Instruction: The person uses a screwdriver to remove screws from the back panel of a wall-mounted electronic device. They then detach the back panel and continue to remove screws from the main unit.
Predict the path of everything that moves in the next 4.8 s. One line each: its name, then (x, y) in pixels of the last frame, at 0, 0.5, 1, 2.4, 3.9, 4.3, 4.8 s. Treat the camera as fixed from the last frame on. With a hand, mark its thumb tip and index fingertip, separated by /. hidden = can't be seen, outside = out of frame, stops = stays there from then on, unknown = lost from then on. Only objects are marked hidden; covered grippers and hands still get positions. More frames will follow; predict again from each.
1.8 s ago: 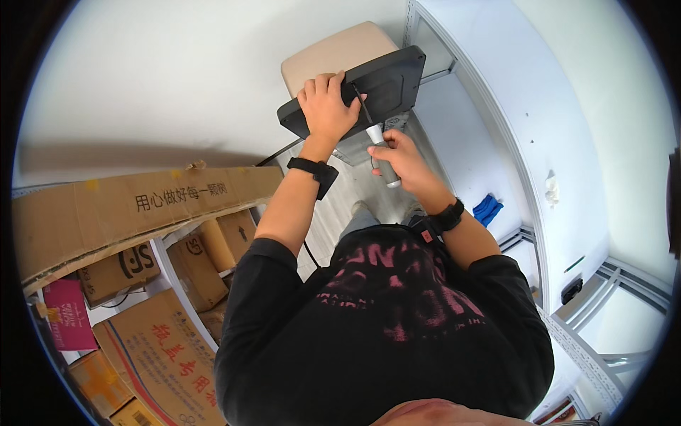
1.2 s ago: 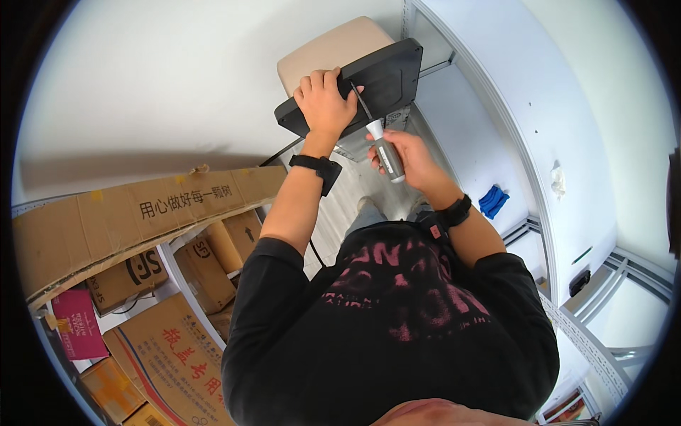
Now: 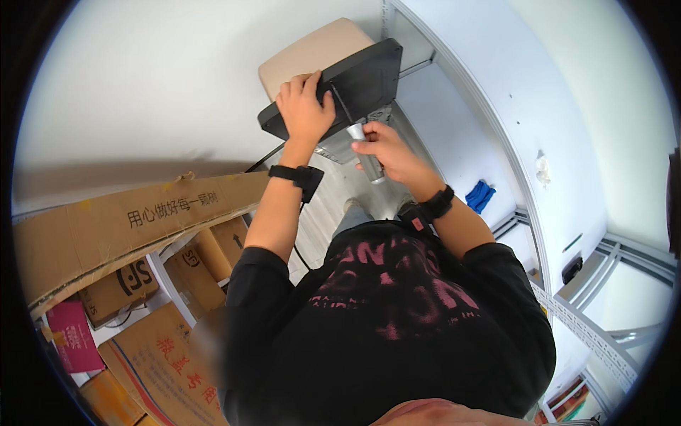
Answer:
grey-handled screwdriver: (359, 136) (360, 134) (356, 136) (359, 131) (518, 187) (526, 177) (544, 168)
small metal screw: hidden hidden hidden (328, 79) (546, 143) (545, 132) hidden
left hand: (326, 92)/(320, 72) (326, 94)/(320, 72) (325, 94)/(320, 72) (337, 91)/(342, 89) (525, 130)/(525, 136) (519, 118)/(521, 124) (522, 141)/(522, 140)
right hand: (357, 141)/(355, 136) (358, 136)/(358, 130) (350, 140)/(354, 127) (368, 148)/(359, 141) (509, 202)/(514, 199) (523, 193)/(530, 189) (533, 179)/(545, 178)

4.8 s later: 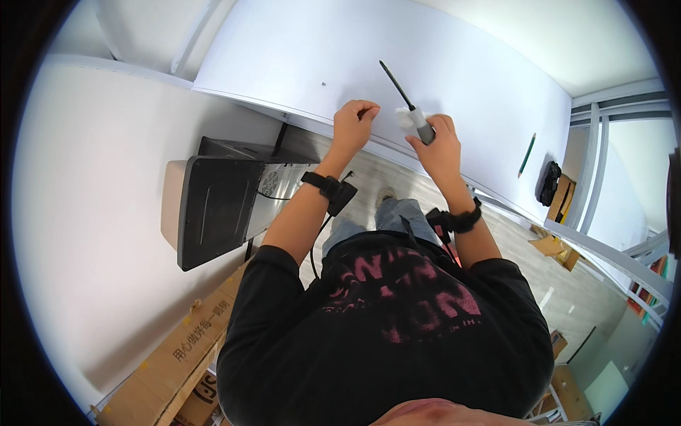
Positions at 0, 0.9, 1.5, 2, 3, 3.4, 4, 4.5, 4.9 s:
grey-handled screwdriver: (416, 115) (484, 99) (400, 107) (261, 185) (246, 174) (245, 172) stops
crumpled white tissue: (405, 118) (468, 111) (488, 122) stops
left hand: (373, 109)/(374, 107) (397, 106)/(398, 105) (327, 132)/(329, 126) (223, 164)/(229, 154) (210, 159)/(215, 152) (209, 158)/(215, 153) (210, 159)/(214, 154) (212, 156)/(218, 155) (216, 153)/(223, 154)
right hand: (411, 137)/(427, 123) (472, 113)/(482, 110) (395, 129)/(400, 121) (270, 187)/(269, 189) (258, 172)/(252, 183) (259, 169)/(251, 182) (253, 174)/(251, 175) (243, 181)/(243, 177) (249, 186)/(243, 164)

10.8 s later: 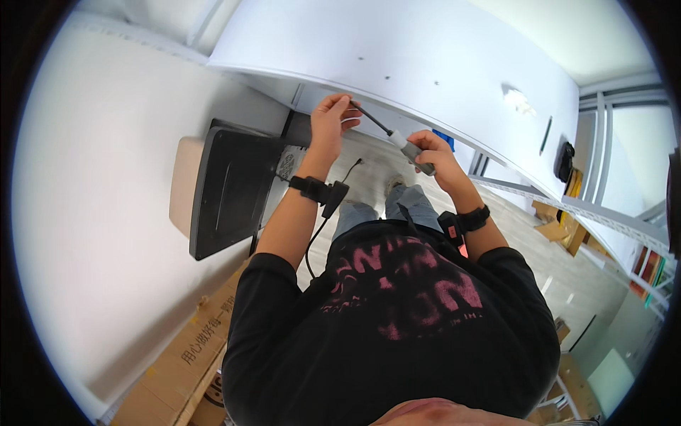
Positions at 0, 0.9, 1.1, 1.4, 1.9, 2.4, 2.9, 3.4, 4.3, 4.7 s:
grey-handled screwdriver: (398, 140) (464, 137) (445, 128) (351, 153) (257, 253) (244, 258) stops
small metal screw: (350, 101) (437, 91) stops
left hand: (343, 97)/(349, 96) (430, 95)/(431, 89) (413, 99)/(412, 91) (302, 149)/(306, 140) (216, 246)/(218, 233) stops
right hand: (419, 159)/(409, 142) (476, 161)/(470, 142) (461, 152)/(452, 132) (378, 165)/(361, 150) (270, 254)/(265, 250) (259, 265)/(253, 261) (253, 276)/(250, 260) (250, 281)/(247, 262) (251, 275)/(249, 263) (252, 269)/(251, 264)

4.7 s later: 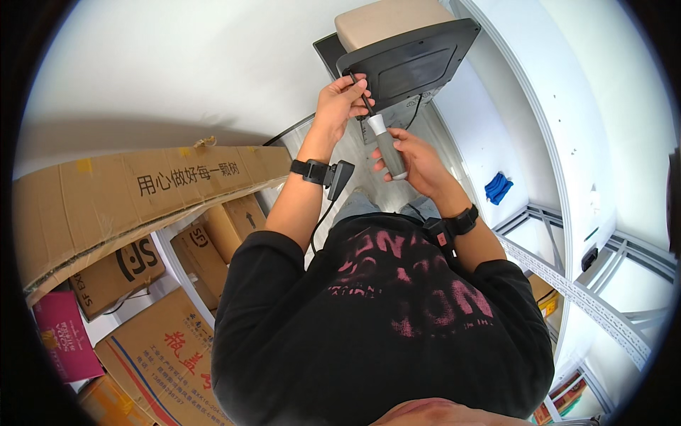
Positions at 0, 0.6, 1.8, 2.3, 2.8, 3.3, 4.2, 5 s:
grey-handled screwdriver: (378, 126) (381, 125) (494, 173) (543, 210) (544, 197) (474, 137) (466, 101) (467, 99)
small metal screw: (350, 72) (350, 72) (496, 118) (566, 156) stops
left hand: (363, 81)/(366, 79) (364, 80)/(368, 78) (490, 109)/(491, 111) (558, 153)/(559, 150) (552, 151)/(556, 146) (454, 96)/(456, 99) (447, 69)/(448, 69) (448, 69)/(447, 69)
right hand: (396, 138)/(380, 135) (397, 141)/(386, 132) (506, 190)/(495, 178) (545, 224)/(540, 213) (548, 211)/(542, 201) (489, 149)/(476, 141) (486, 117)/(475, 119) (486, 115)/(476, 117)

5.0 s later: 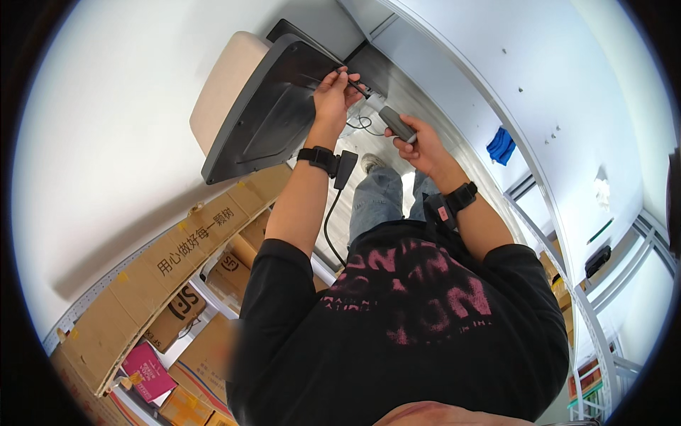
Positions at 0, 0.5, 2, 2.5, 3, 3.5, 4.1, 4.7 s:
grey-handled screwdriver: (377, 102) (374, 105) (373, 106) (377, 108) (383, 113) (460, 136) (525, 191) (472, 154)
small metal screw: hidden hidden hidden (335, 70) (337, 72) (429, 76) (546, 132) (544, 135)
left hand: (343, 74)/(347, 70) (349, 74)/(350, 74) (348, 73)/(348, 71) (346, 74)/(347, 71) (333, 75)/(347, 74) (423, 71)/(430, 75) (538, 130)/(542, 128) (446, 121)/(443, 124)
right hand: (404, 116)/(392, 123) (390, 123)/(388, 111) (389, 118)/(385, 111) (394, 118)/(385, 110) (401, 125)/(392, 115) (478, 155)/(468, 139) (530, 213)/(529, 196) (488, 171)/(476, 151)

